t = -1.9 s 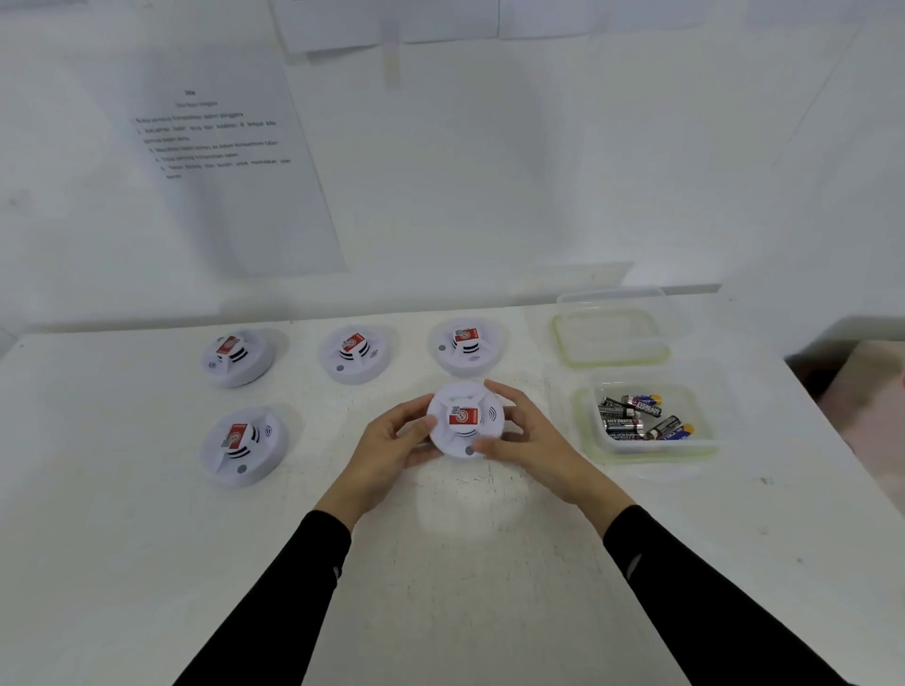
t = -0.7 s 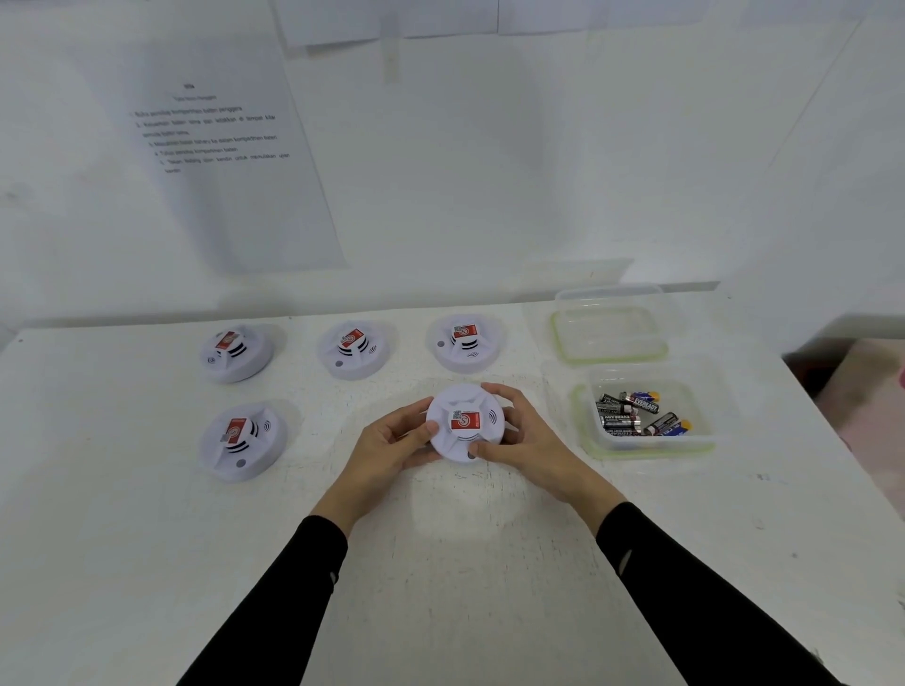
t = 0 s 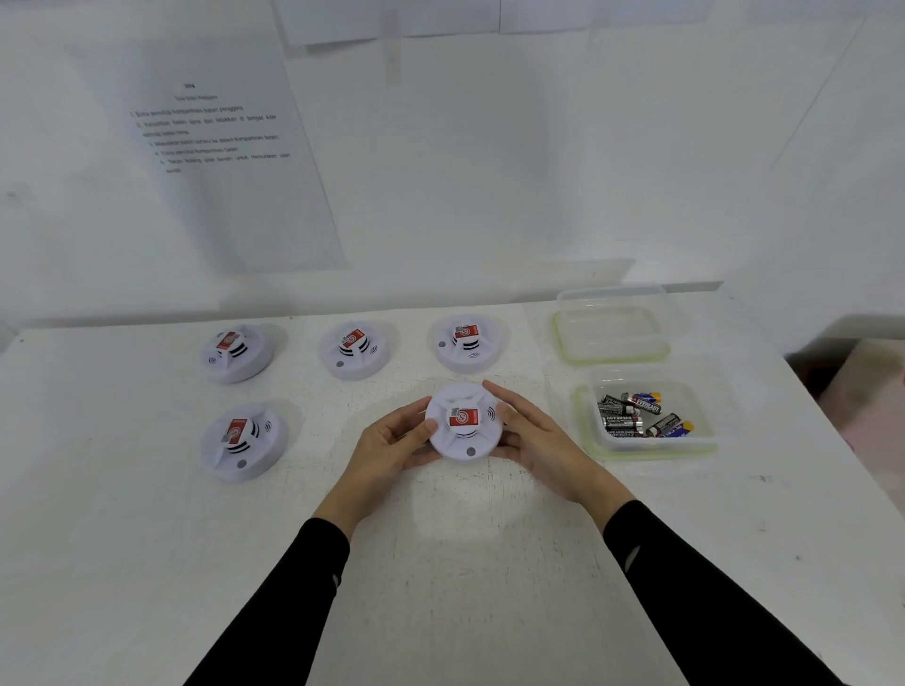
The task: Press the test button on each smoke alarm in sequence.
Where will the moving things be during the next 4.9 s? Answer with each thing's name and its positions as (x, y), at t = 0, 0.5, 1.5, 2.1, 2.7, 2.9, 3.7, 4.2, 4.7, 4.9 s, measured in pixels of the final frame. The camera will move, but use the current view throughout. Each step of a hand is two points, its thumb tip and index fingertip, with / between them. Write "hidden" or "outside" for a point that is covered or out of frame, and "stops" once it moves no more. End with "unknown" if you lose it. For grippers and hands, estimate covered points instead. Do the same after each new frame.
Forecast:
white round smoke alarm: (464, 420) (465, 422) (464, 423) (462, 419) (408, 427) (407, 426) (398, 428) stops
left hand: (435, 422)/(438, 399) (435, 425)/(437, 394) (434, 424)/(436, 395) (432, 421)/(435, 399) (374, 420)/(372, 412) (375, 421)/(370, 412) (201, 441)/(212, 475) (223, 419)/(236, 416) stops
right hand: (497, 408)/(483, 385) (498, 411)/(483, 389) (499, 412)/(482, 389) (496, 405)/(491, 385) (445, 409)/(437, 414) (446, 408)/(439, 414) (282, 435)/(273, 447) (249, 449)/(282, 416) stops

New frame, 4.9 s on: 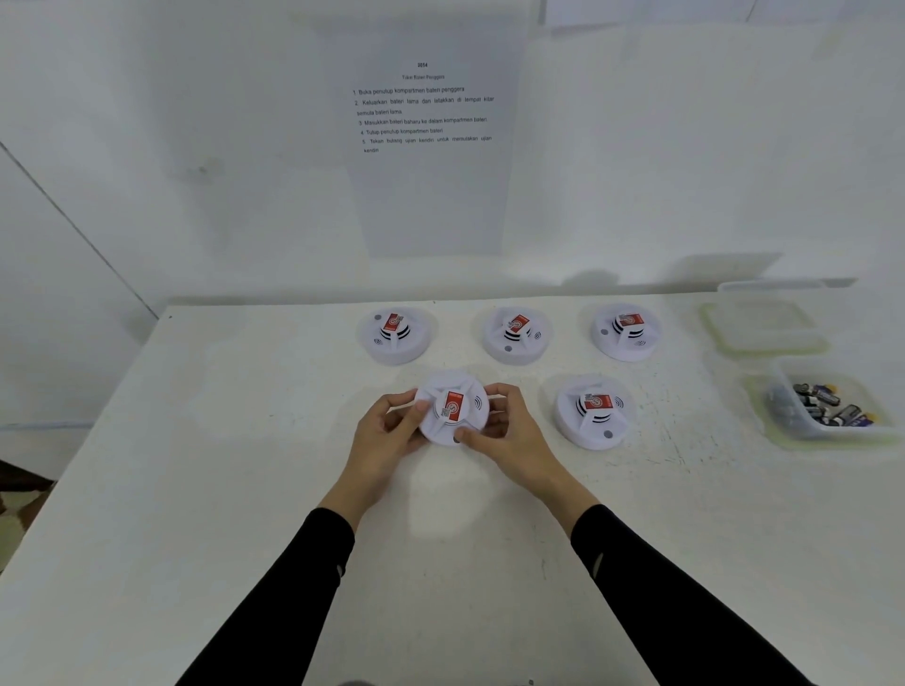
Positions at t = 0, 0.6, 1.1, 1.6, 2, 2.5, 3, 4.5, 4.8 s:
left hand: (422, 402)/(422, 394) (422, 402)/(423, 393) (424, 401)/(425, 394) (423, 402)/(425, 393) (422, 401)/(424, 392) (422, 402)/(423, 392) (422, 402)/(423, 392) (358, 326)/(374, 333) (363, 335)/(381, 336)
right hand: (457, 432)/(479, 392) (457, 431)/(481, 392) (489, 401)/(482, 397) (489, 404)/(482, 399) (490, 404)/(483, 399) (489, 404)/(482, 400) (491, 404)/(483, 401) (431, 333)/(421, 341) (419, 329)/(421, 317)

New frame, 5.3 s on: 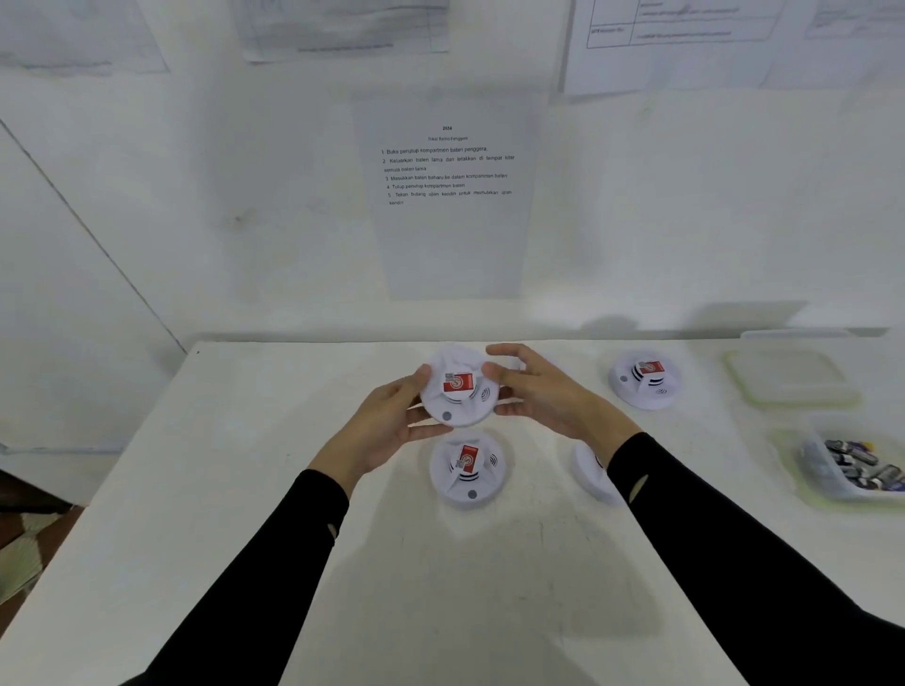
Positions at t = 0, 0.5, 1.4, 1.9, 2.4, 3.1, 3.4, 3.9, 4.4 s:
white round smoke alarm: (458, 386) (488, 382) (426, 364) stops
left hand: (426, 367)/(450, 383) (450, 376)/(463, 383) (404, 368)/(406, 356) (400, 375)/(395, 361) stops
right hand: (483, 366)/(483, 353) (483, 413)/(501, 344) (441, 389)/(447, 344) (438, 393)/(447, 350) (440, 394)/(448, 353) (429, 395)/(445, 352) stops

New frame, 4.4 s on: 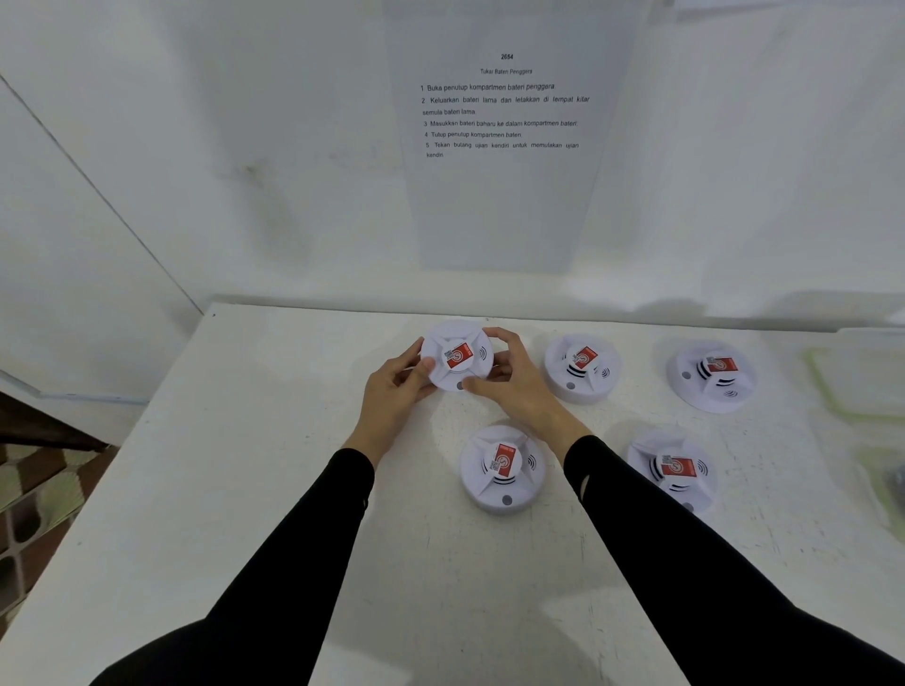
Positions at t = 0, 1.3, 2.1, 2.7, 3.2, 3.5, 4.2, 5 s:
left hand: (432, 360)/(429, 342) (431, 360)/(429, 341) (432, 359)/(429, 343) (432, 360)/(430, 341) (431, 361)/(426, 343) (431, 361)/(427, 342) (431, 361)/(427, 343) (430, 364)/(426, 360)
right hand: (463, 384)/(481, 335) (461, 384)/(481, 335) (461, 383)/(481, 334) (461, 383)/(481, 333) (489, 355)/(482, 337) stops

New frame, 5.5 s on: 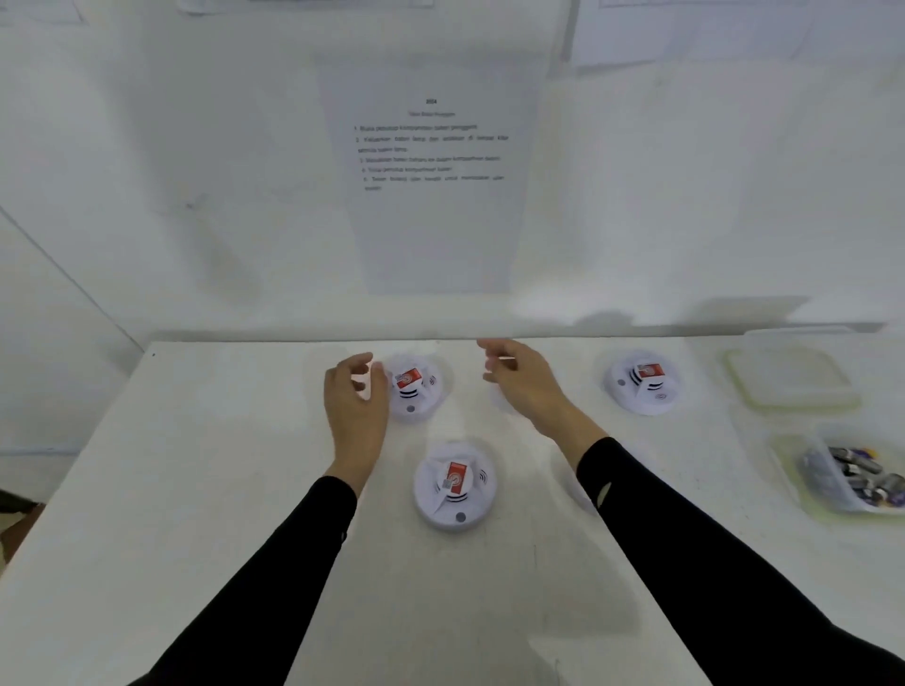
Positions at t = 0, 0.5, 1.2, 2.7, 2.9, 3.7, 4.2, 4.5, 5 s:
left hand: (375, 365)/(372, 354) (492, 369)/(487, 362) (506, 378)/(507, 370) stops
right hand: (496, 358)/(482, 345) (563, 390)/(560, 394) (533, 401)/(546, 366) (566, 380)/(553, 362) stops

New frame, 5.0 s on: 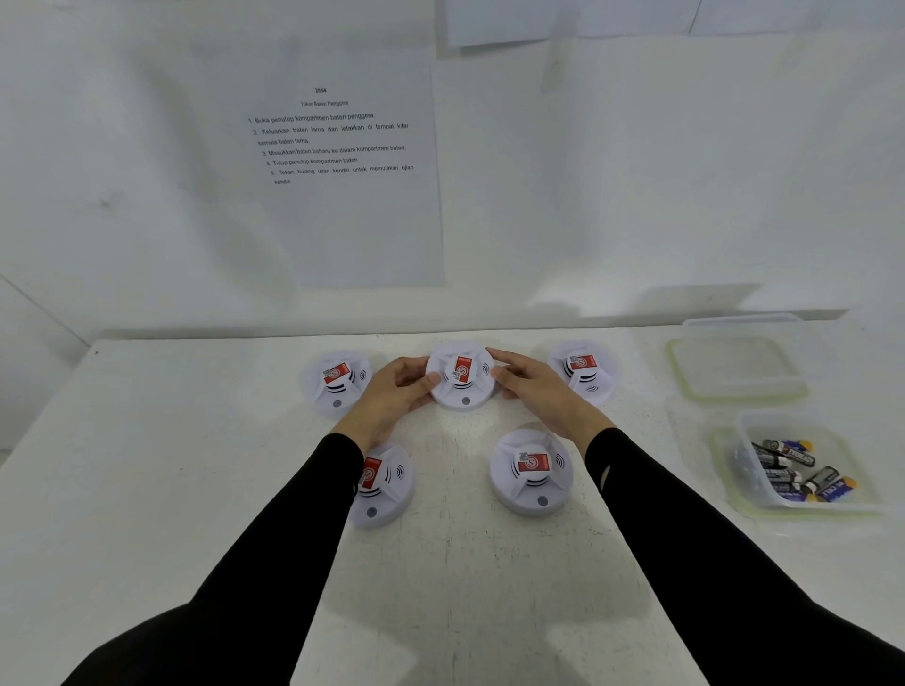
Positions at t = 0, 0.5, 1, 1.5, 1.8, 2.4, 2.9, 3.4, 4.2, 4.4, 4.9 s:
left hand: (436, 376)/(433, 366) (436, 376)/(433, 369) (438, 379)/(434, 374) (428, 349)/(438, 342) (542, 346)/(550, 347) (564, 348)/(565, 357) (569, 368)/(560, 358) stops
right hand: (492, 370)/(482, 351) (493, 370)/(484, 353) (491, 374)/(482, 363) (568, 370)/(547, 351) (635, 400)/(623, 385) (600, 395)/(610, 350) (599, 397)/(608, 348) (602, 397)/(609, 347) (602, 395)/(609, 346) (610, 379)/(605, 344) (627, 369)/(606, 345)

